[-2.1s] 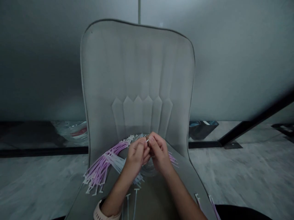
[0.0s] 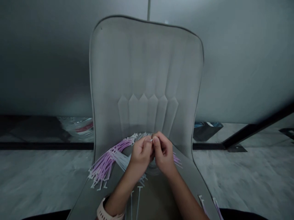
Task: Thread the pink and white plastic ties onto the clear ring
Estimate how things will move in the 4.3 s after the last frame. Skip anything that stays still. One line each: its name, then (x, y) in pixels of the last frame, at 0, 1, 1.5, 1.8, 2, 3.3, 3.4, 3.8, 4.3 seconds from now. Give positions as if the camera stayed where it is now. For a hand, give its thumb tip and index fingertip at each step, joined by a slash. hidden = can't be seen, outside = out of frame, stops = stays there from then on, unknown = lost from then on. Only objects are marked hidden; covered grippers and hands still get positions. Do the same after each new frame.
white plastic tie: (152, 140) (152, 141) (152, 139) (152, 140) (152, 141) (154, 139) (154, 139) (158, 137) (155, 138)
right hand: (153, 136)/(152, 147) (153, 140)/(151, 150) (153, 138)/(153, 149) (152, 138)/(153, 149) (152, 139)/(155, 151) (155, 135)/(157, 146) (156, 135)/(158, 146) (161, 131)/(163, 144) (157, 133)/(160, 145)

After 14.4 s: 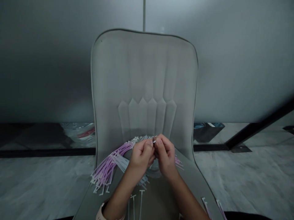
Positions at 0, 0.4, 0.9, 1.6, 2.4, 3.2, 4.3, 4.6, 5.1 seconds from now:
right hand: (157, 139)/(157, 151) (157, 138)/(156, 150) (156, 139)/(155, 151) (156, 140)/(158, 151) (155, 141)/(155, 152) (155, 142)/(156, 153) (152, 141)/(153, 152) (152, 141)/(155, 151) (155, 139)/(156, 149)

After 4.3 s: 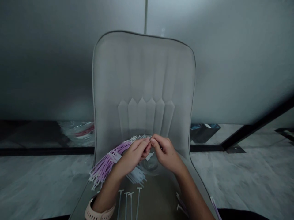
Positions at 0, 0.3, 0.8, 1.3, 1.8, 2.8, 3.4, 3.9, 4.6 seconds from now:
right hand: (150, 140)/(151, 150) (150, 140)/(153, 149) (153, 137)/(154, 148) (155, 136)/(158, 145) (153, 136)/(156, 146) stops

